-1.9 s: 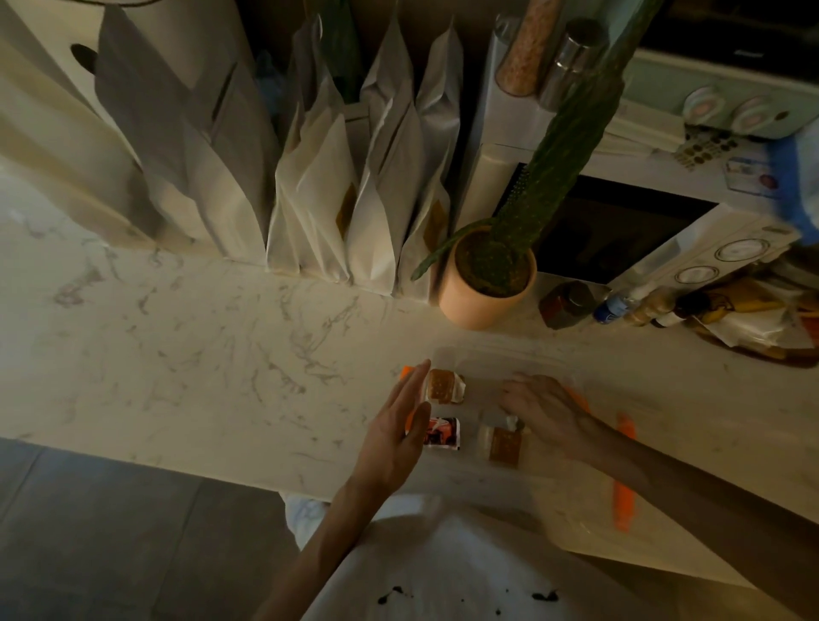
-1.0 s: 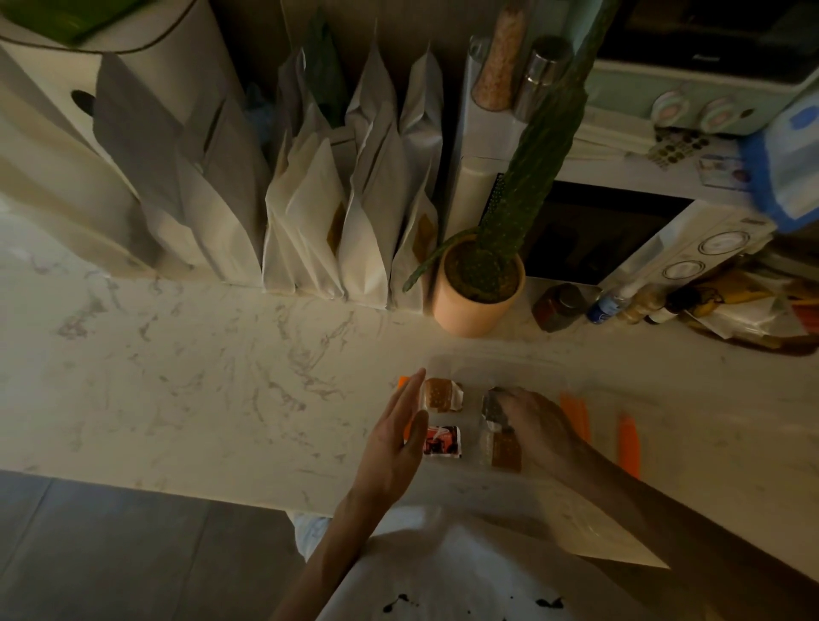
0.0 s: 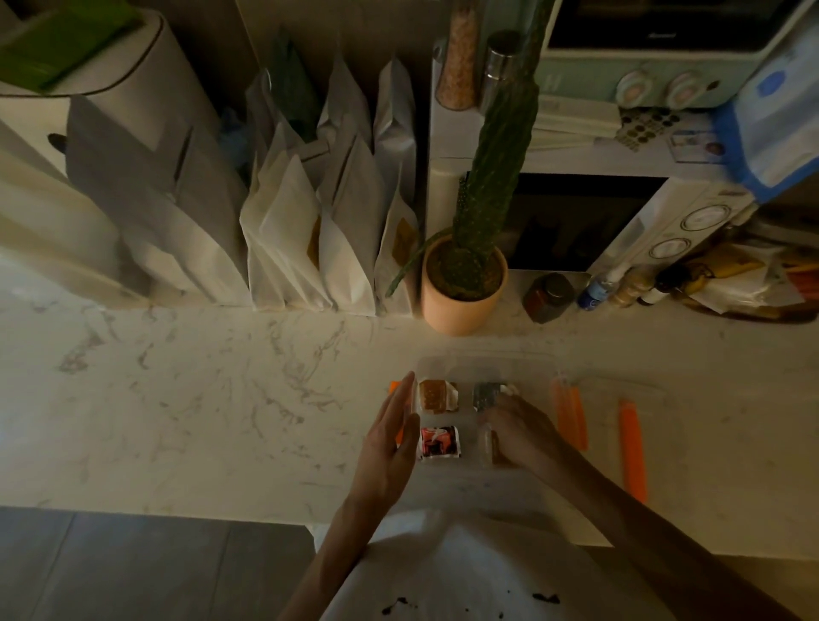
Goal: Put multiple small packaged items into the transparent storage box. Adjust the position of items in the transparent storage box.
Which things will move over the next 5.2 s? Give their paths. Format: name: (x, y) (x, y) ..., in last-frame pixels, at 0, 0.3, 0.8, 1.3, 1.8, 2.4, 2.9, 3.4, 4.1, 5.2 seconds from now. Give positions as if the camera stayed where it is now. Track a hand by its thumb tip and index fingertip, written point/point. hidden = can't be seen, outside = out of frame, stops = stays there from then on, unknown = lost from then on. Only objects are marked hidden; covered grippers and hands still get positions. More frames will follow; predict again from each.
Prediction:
dark gray snack packet: (493, 396) (493, 396) (493, 396) (493, 396) (508, 405) (513, 407) (514, 410) (520, 406) (506, 401) (502, 400)
brown snack in clear wrapper: (495, 448) hidden hidden hidden (516, 444) stops
left hand: (417, 415)/(410, 374) (415, 414)/(408, 373) (416, 412)/(409, 371) (415, 413)/(408, 374) (489, 400)/(484, 396) (511, 400)/(498, 380) (488, 417)/(505, 402) (506, 411)/(511, 400) (498, 388)/(500, 375) (468, 420)/(488, 400)
right hand: (498, 424)/(479, 415) (498, 431)/(480, 422) (480, 432)/(471, 425) (468, 436)/(447, 422) (579, 429)/(570, 428) (579, 434)/(572, 437) (578, 434)/(571, 435) stops

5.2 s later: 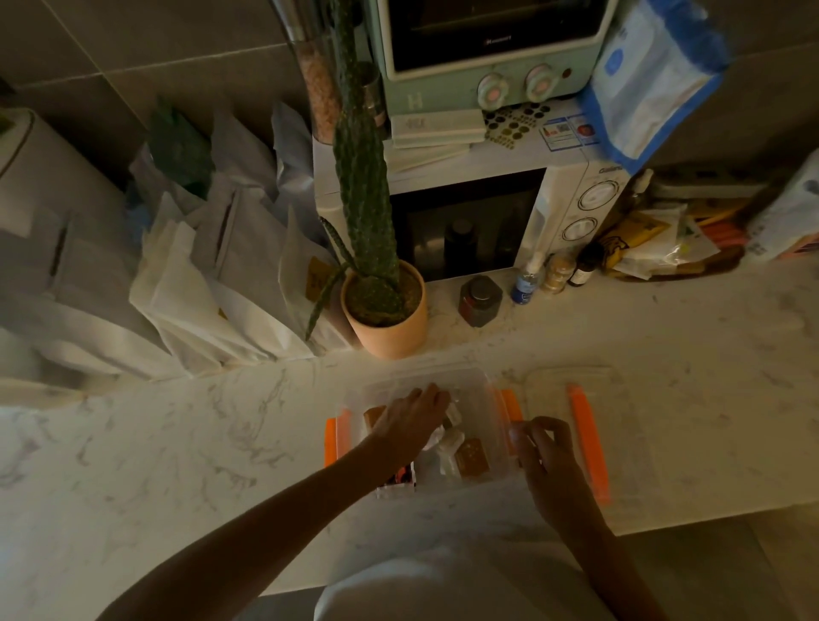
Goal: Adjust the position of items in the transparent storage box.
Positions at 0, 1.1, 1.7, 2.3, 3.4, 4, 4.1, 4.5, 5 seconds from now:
left hand: (419, 444)/(433, 419) (458, 458)/(462, 426) (435, 388)/(440, 394) (471, 438)/(476, 427) (443, 458)/(435, 462) (430, 404)/(424, 415) (434, 405)/(430, 410) (426, 416)/(421, 415) (436, 404)/(441, 390)

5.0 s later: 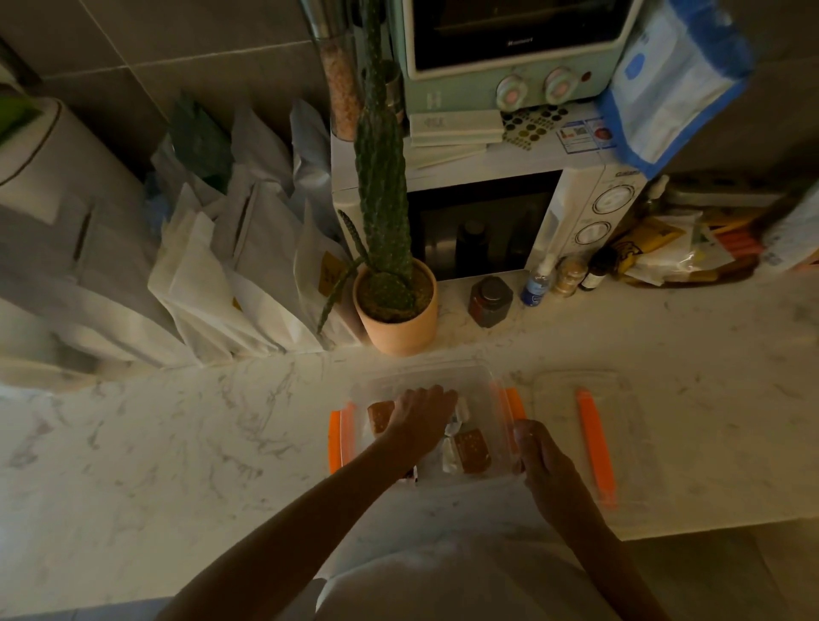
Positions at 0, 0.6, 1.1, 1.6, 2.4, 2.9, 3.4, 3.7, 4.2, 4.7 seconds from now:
left hand: (443, 402)/(449, 389) (433, 419)/(428, 409) (447, 431)/(440, 397) (436, 425)/(443, 397) (435, 441)/(450, 430) (443, 423)/(447, 422) (455, 415)/(452, 410) (459, 414)/(455, 422) (452, 424)/(448, 426) (455, 440)/(451, 437)

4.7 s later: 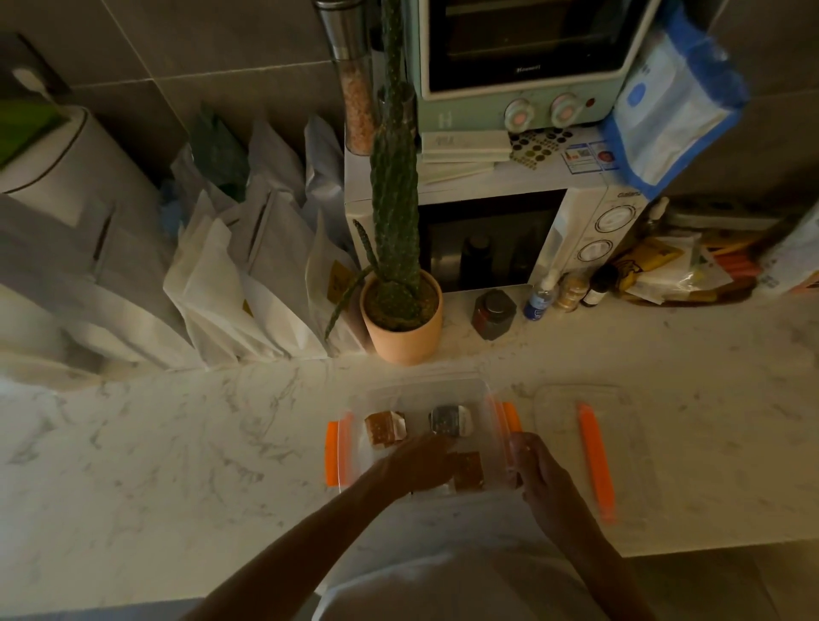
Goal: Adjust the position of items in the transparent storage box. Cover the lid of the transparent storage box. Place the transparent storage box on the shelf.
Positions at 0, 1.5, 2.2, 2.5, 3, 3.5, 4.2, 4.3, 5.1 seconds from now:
transparent lid with orange handle: (596, 460) (628, 412) (418, 426) (423, 432) stops
left hand: (455, 450)/(452, 447) (585, 351)/(579, 339) (342, 448)/(328, 446) (348, 448)/(335, 443) (350, 453)/(336, 450) (350, 448)/(338, 441) (352, 449)/(342, 441) (352, 448)/(339, 434) (336, 457)/(331, 433)
right hand: (517, 448)/(504, 450) (684, 499)/(688, 483) (488, 425)/(495, 401) (490, 427)/(499, 404) (483, 431)/(499, 412) (490, 430)/(509, 391) (486, 433)/(505, 417) (489, 431)/(505, 412) (507, 438)/(508, 408)

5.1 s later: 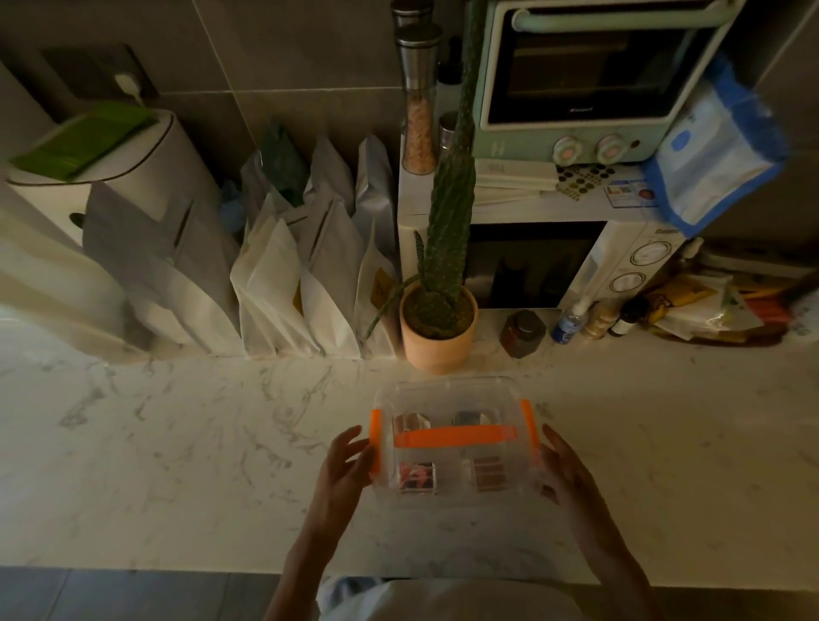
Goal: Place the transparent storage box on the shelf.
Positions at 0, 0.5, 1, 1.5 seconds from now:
transparent storage box with orange latches: (453, 448) (426, 313) outside outside
transparent lid with orange handle: (454, 435) (417, 253) hidden outside
brown snack in clear wrapper: (488, 474) (486, 369) outside outside
left hand: (373, 449)/(368, 427) (300, 364)/(274, 260) unknown
right hand: (537, 449)/(538, 421) (531, 356)/(558, 234) unknown

